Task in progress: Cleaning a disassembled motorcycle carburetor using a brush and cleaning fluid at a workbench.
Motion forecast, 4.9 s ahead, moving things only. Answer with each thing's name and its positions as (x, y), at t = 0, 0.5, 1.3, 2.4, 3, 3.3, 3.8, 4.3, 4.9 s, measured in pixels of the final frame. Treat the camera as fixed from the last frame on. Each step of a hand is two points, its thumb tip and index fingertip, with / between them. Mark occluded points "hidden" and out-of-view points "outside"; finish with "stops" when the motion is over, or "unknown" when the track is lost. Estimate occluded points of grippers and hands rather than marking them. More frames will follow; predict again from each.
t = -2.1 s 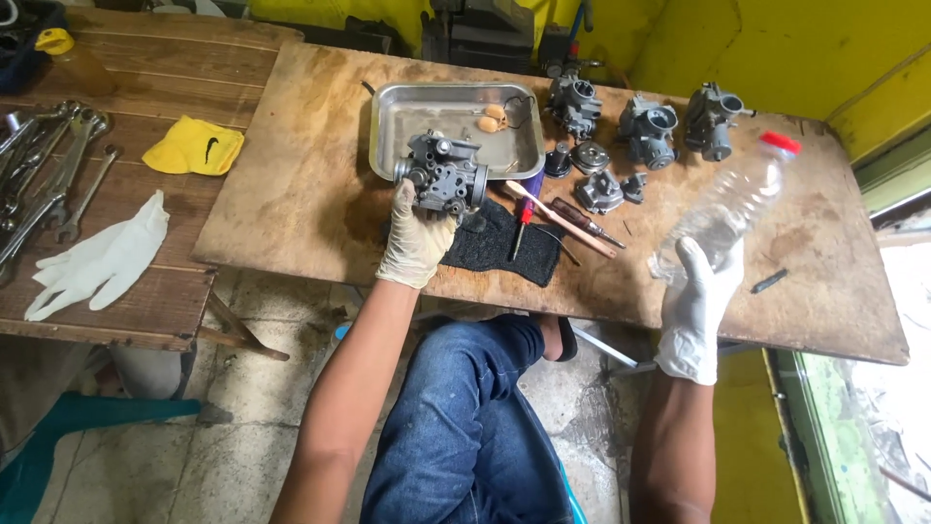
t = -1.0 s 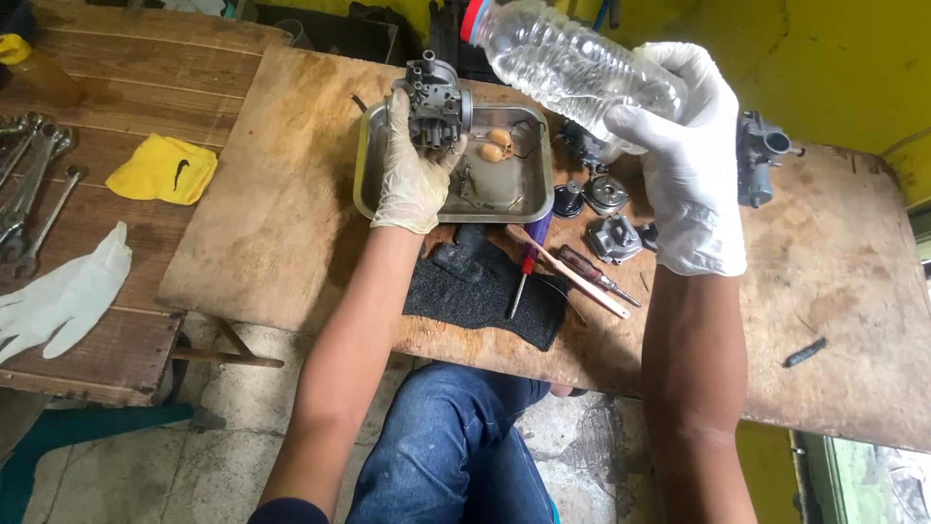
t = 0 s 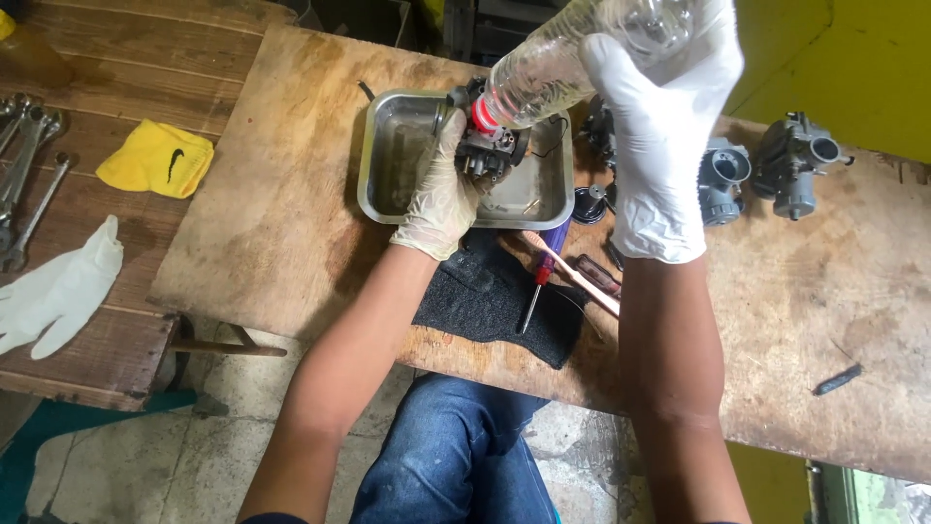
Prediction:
grey metal carburetor body: (492, 141) (478, 157) (492, 157) (494, 154) (489, 156) (487, 156) (487, 148) (478, 140) (467, 136)
clear plastic bottle with red cap: (575, 58) (552, 93) (594, 78) (613, 84) (631, 97) (626, 101) (634, 97) (631, 98) (608, 105)
left hand: (456, 116)/(475, 109) (442, 124)/(481, 118) (459, 136)/(481, 118) (458, 134)/(482, 122) (471, 147)/(484, 127) (472, 150)/(481, 121) (466, 147)/(480, 122) (449, 143)/(467, 120) (435, 132)/(464, 115)
right hand: (592, 34)/outside (509, 148)/(537, 43) (534, 105)/(574, 55) (550, 102)/(648, 26) (566, 121)/(630, 63) (561, 132)/(618, 65) (561, 127)/(626, 68) (565, 133)/(623, 67) (628, 98)/(627, 74)

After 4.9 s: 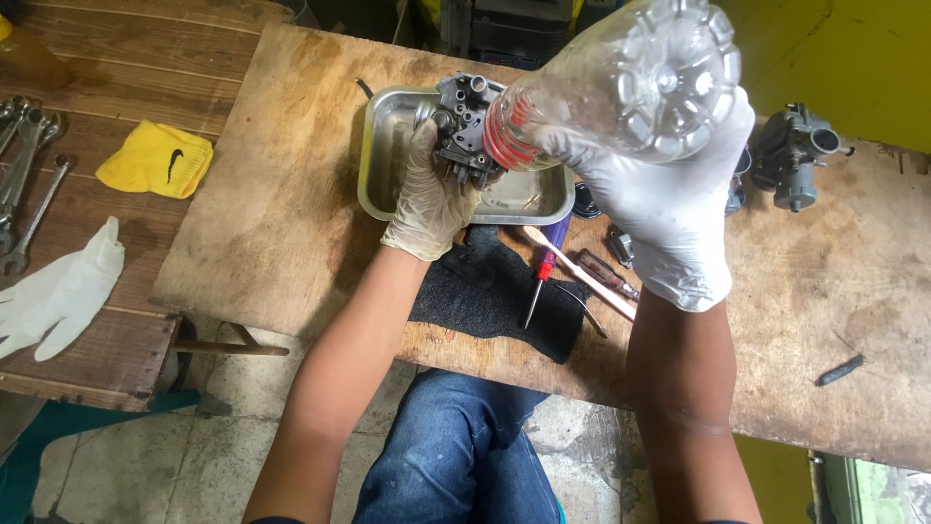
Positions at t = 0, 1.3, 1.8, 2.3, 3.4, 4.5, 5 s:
grey metal carburetor body: (464, 128) (449, 115) (456, 119) (462, 124) (457, 130) (446, 125) (441, 125)
clear plastic bottle with red cap: (611, 95) (546, 68) (553, 60) (552, 64) (542, 69) (525, 91) (516, 94)
left hand: (431, 123)/(461, 106) (421, 109)/(448, 92) (429, 102)/(492, 99) (435, 108)/(466, 98) (428, 112)/(465, 99) (426, 110)/(469, 102) (422, 113)/(460, 102)
right hand: (632, 87)/(631, 61) (497, 100)/(533, 51) (502, 77)/(537, 38) (507, 78)/(544, 44) (493, 96)/(521, 52) (490, 98)/(517, 76) (470, 108)/(511, 72)

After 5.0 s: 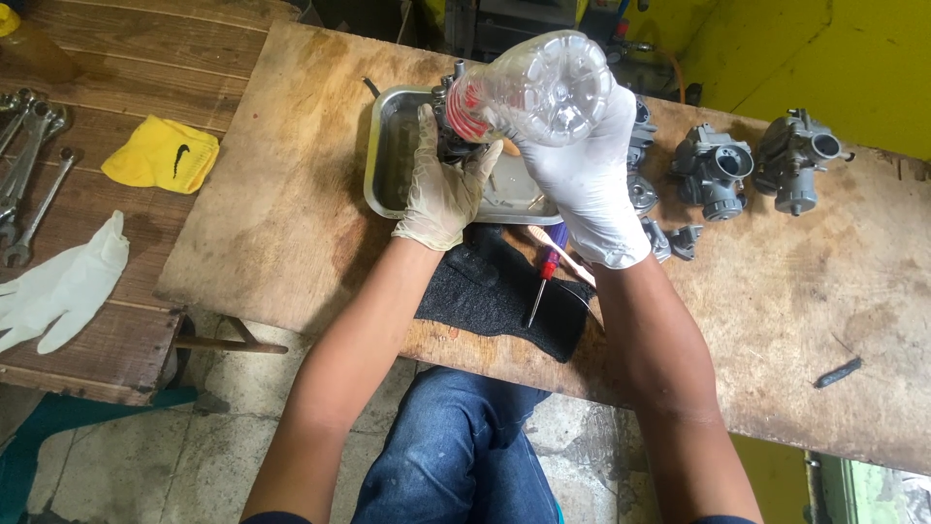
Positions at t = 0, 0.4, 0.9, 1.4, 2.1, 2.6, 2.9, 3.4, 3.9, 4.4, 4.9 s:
grey metal carburetor body: (448, 124) (454, 125) (467, 121) (471, 128) (477, 130) (480, 131) (477, 133) stops
clear plastic bottle with red cap: (527, 93) (551, 56) (538, 35) (545, 45) (566, 48) (571, 48) (561, 56) (562, 62) (561, 65) (554, 68) (565, 64)
left hand: (430, 112)/(467, 102) (429, 110)/(468, 99) (434, 118)/(475, 110) (440, 122)/(482, 113) (445, 122)/(490, 118) (446, 108)/(491, 127) (448, 119)/(485, 128) (449, 123)/(488, 122) (451, 123)/(494, 125) (451, 121)/(503, 128) (454, 123)/(502, 129)
right hand: (482, 106)/(522, 72) (505, 78)/(532, 41) (506, 11)/outside (517, 26)/(520, 63) (547, 68)/(578, 5) (542, 77)/(562, 16) (536, 81)/(549, 19) (538, 85)/(624, 9) (537, 93)/(628, 9) (523, 99)/(582, 22) (540, 89)/(606, 23)

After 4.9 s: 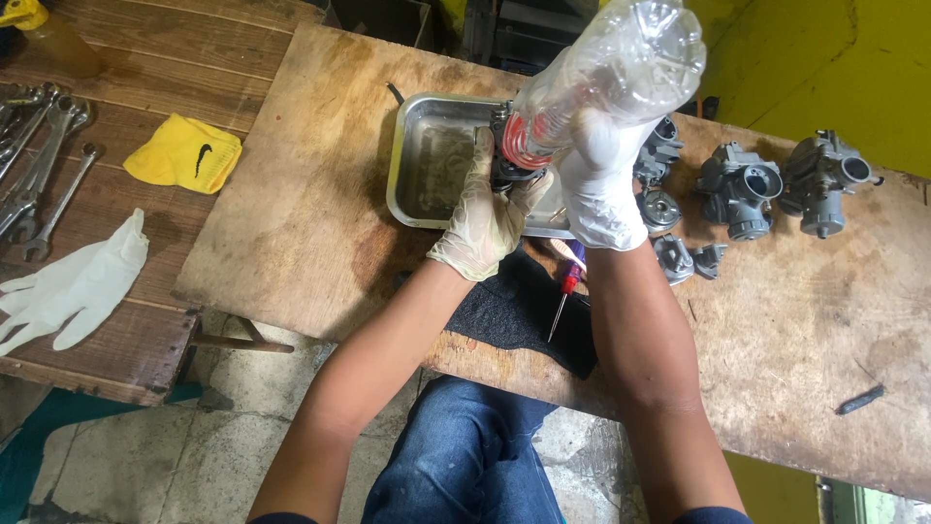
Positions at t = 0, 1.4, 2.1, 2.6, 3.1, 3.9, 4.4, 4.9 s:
grey metal carburetor body: (500, 147) (502, 146) (501, 149) (500, 148) (501, 150) (503, 175) stops
clear plastic bottle with red cap: (602, 82) (605, 76) (605, 79) (602, 81) (609, 80) (591, 95) (577, 111) (577, 76)
left hand: (483, 135)/(529, 141) (490, 130)/(513, 142) (490, 131)/(519, 139) (486, 135)/(533, 143) (486, 136)/(529, 137) (487, 136)/(536, 140) (494, 144)/(535, 149) (494, 142)/(541, 156)
right hand: (576, 105)/(647, 41) (584, 83)/(620, 32) (593, 89)/(615, 33) (591, 85)/(657, 17) (594, 96)/(656, 29) (565, 116)/(643, 55) (551, 146)/(595, 51) (529, 113)/(567, 7)

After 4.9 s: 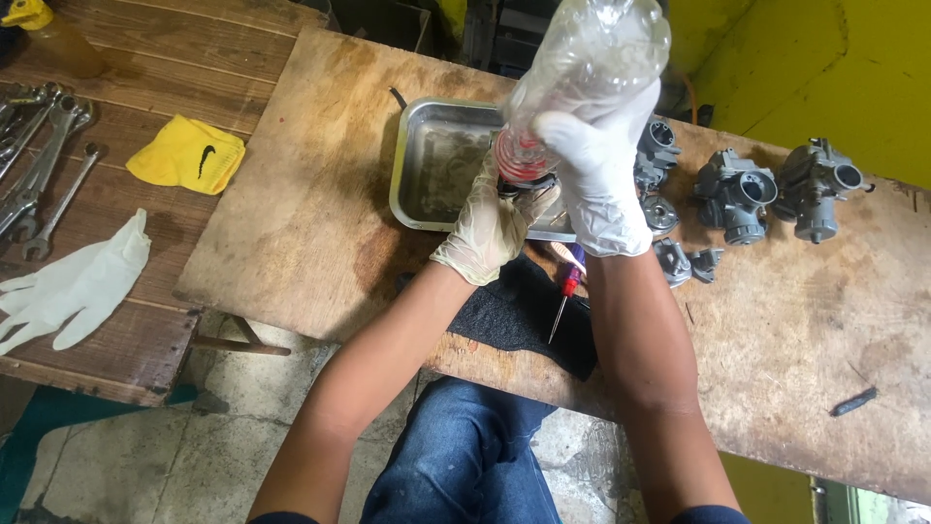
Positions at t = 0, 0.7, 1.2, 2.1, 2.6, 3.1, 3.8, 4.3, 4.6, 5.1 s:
grey metal carburetor body: (509, 179) (515, 161) (514, 150) (505, 143) stops
clear plastic bottle with red cap: (582, 84) (613, 68) (615, 68) (602, 66) (601, 65) (620, 68) (597, 85) (624, 79) (620, 86) (611, 88)
left hand: (496, 147)/(541, 161) (497, 143)/(539, 153) (492, 143)/(521, 142) (484, 143)/(495, 134) (478, 140)/(502, 133) (476, 141)/(505, 139) (480, 142)/(497, 130) stops
right hand: (535, 119)/(572, 17) (555, 55)/(591, 54) (608, 44)/outside (569, 48)/outside (558, 43)/(575, 16) (597, 24)/(598, 3) (581, 71)/(605, 35) (641, 72)/(671, 12) (634, 88)/(679, 8) (618, 81)/(639, 17)

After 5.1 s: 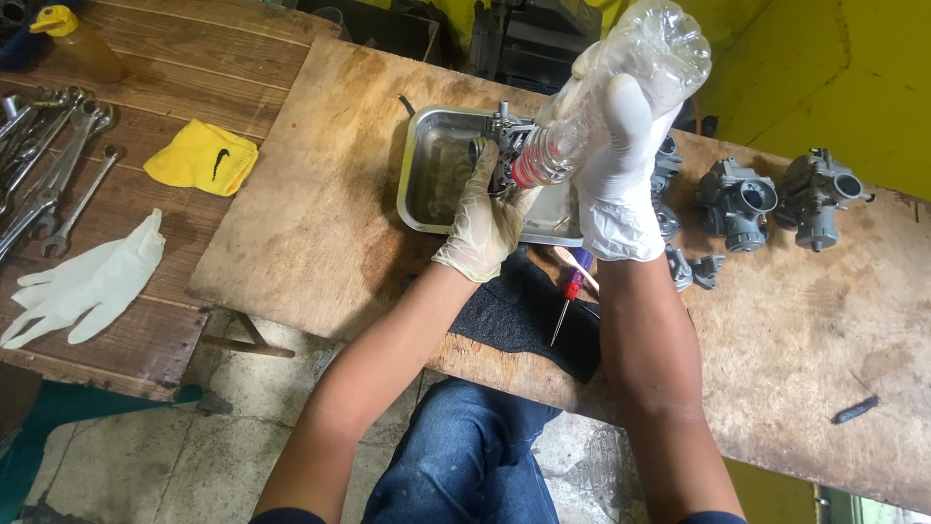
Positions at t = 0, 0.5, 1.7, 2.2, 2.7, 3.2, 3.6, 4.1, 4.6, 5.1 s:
clear plastic bottle with red cap: (611, 96) (608, 96) (618, 94) (637, 84) (640, 85) (640, 86) (649, 93) (655, 90) (648, 95) (633, 102)
left hand: (490, 149)/(505, 138) (490, 148)/(506, 136) (492, 149)/(513, 141) (486, 147)/(514, 140) (492, 149)/(508, 146) (474, 154)/(479, 135) (460, 144)/(494, 135) (475, 148)/(487, 132) (529, 177)/(493, 132) (502, 160)/(498, 133)
right hand: (618, 89)/(638, 29) (608, 91)/(613, 55) (606, 84)/(605, 70) (642, 52)/(608, 41) (642, 54)/(622, 37) (654, 59)/(620, 36) (666, 94)/(648, 52) (671, 93)/(686, 36) (660, 103)/(677, 40) (644, 99)/(635, 53)

